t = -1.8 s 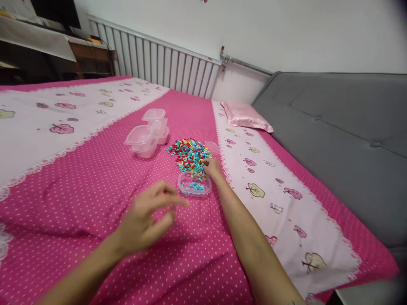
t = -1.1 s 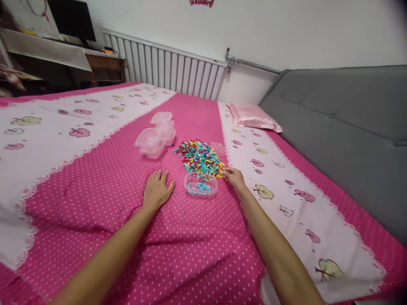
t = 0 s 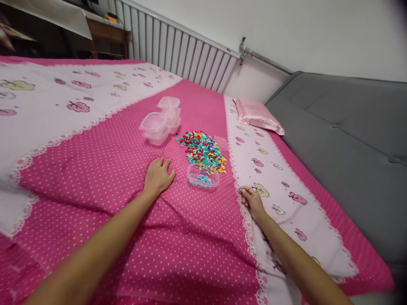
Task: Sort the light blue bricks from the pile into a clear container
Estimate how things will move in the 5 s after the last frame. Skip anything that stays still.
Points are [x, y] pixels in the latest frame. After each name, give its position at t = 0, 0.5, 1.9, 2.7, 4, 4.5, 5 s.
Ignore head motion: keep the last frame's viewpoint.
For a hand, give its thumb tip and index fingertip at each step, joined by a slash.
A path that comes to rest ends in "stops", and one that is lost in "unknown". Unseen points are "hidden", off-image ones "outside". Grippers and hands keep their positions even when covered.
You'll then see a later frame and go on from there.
light blue brick: [240, 190] [240, 190] [239, 189] [238, 189] [238, 189] [237, 172] [222, 138]
right hand: [241, 190]/[241, 189] [241, 190]/[240, 188] [241, 188]/[240, 187] [240, 188]/[239, 188] [240, 188]/[239, 188] [239, 173]/[239, 173] [223, 137]/[220, 138]

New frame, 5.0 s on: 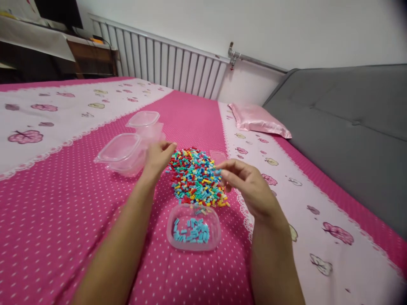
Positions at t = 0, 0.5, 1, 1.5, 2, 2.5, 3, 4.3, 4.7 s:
light blue brick: [218, 171] [208, 185] [212, 201] hidden hidden hidden hidden hidden hidden
light blue brick: hidden hidden hidden hidden hidden hidden [173, 187] [190, 180] [203, 183]
left hand: [176, 144]/[176, 149] [185, 163]/[183, 165] [184, 164]/[183, 166] [175, 193]/[170, 193] [183, 202]/[182, 191] [177, 196]/[180, 193] [173, 190]/[174, 188] [195, 177]/[192, 175] [205, 187]/[199, 185]
right hand: [219, 171]/[216, 169] [209, 185]/[204, 187] [210, 207]/[200, 197] [213, 201]/[205, 193] [215, 200]/[206, 190] [214, 201]/[205, 192] [213, 201]/[205, 192] [213, 187]/[207, 181] [207, 184]/[199, 178]

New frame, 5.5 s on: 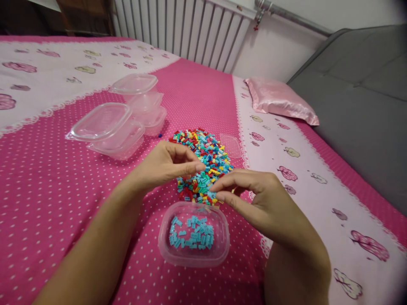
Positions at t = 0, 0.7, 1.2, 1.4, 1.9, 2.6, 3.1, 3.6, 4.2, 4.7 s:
light blue brick: hidden hidden hidden hidden hidden [191, 171] [201, 174] [203, 179] [206, 180] [210, 179]
left hand: [207, 171]/[199, 173] [185, 162]/[182, 164] [186, 170]/[191, 171] [185, 171]/[191, 172] [188, 173]/[193, 172] [187, 172]/[191, 172] [201, 177]/[202, 175] [205, 182]/[207, 181] [205, 184]/[204, 183] [198, 173]/[199, 173]
right hand: [219, 192]/[209, 194] [211, 186]/[210, 181] [209, 187]/[206, 182] [210, 186]/[207, 181] [212, 185]/[209, 179] [205, 231]/[201, 220] [212, 183]/[202, 174] [209, 180]/[201, 178] [208, 183]/[203, 180] [214, 182]/[209, 180]

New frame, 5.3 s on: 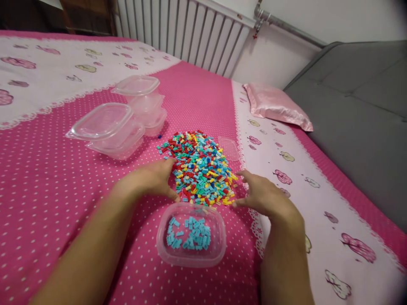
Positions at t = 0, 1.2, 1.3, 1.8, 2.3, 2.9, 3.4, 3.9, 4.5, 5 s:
pile of multicolored bricks: [200, 167] [201, 160] [201, 158] [199, 164] [199, 164] [199, 160] [201, 164] stops
left hand: [178, 200]/[180, 168] [206, 178]/[195, 151] [207, 175]/[195, 149] [207, 179]/[210, 158] [189, 190]/[177, 200] [191, 198]/[204, 196] [194, 181]/[195, 183] [194, 198]/[203, 196] [194, 166]/[191, 171] [186, 151]/[181, 155]

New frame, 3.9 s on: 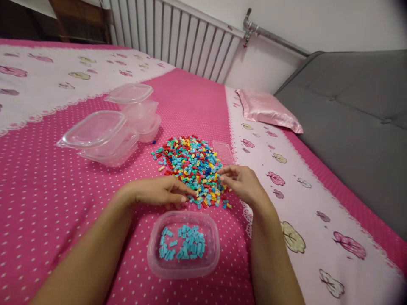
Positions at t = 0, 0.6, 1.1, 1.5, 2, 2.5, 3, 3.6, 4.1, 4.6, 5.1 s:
left hand: [189, 204]/[198, 201] [189, 172]/[185, 177] [180, 157]/[175, 161] [180, 157]/[175, 160] [180, 157]/[175, 161] stops
right hand: [222, 179]/[217, 175] [229, 174]/[222, 165] [224, 174]/[217, 161] [225, 172]/[220, 161] [236, 162]/[232, 159] [218, 171]/[215, 169] [229, 162]/[232, 160] [215, 172]/[215, 168] [211, 177]/[215, 175] [219, 164]/[221, 165] [234, 153]/[235, 157]

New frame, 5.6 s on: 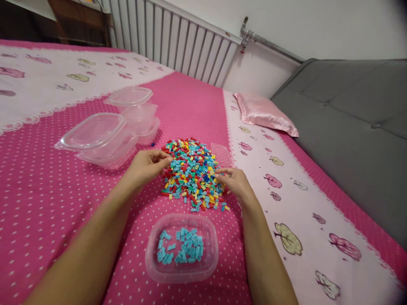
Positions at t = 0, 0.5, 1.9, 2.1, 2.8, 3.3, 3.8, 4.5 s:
small handful of light blue bricks: hidden hidden hidden hidden [221, 174] [225, 169] [226, 173] [227, 180]
left hand: [176, 160]/[172, 163] [176, 160]/[172, 162] [175, 160]/[171, 163] [174, 160]/[170, 163] [174, 160]/[171, 164] [174, 160]/[170, 163] [174, 160]/[170, 162] [166, 161]/[163, 164]
right hand: [214, 175]/[215, 174] [214, 175]/[215, 177] [210, 170]/[209, 167] [206, 173]/[203, 168] [217, 163]/[218, 161] [233, 160]/[229, 158] [202, 174]/[203, 171] [223, 172]/[226, 172]

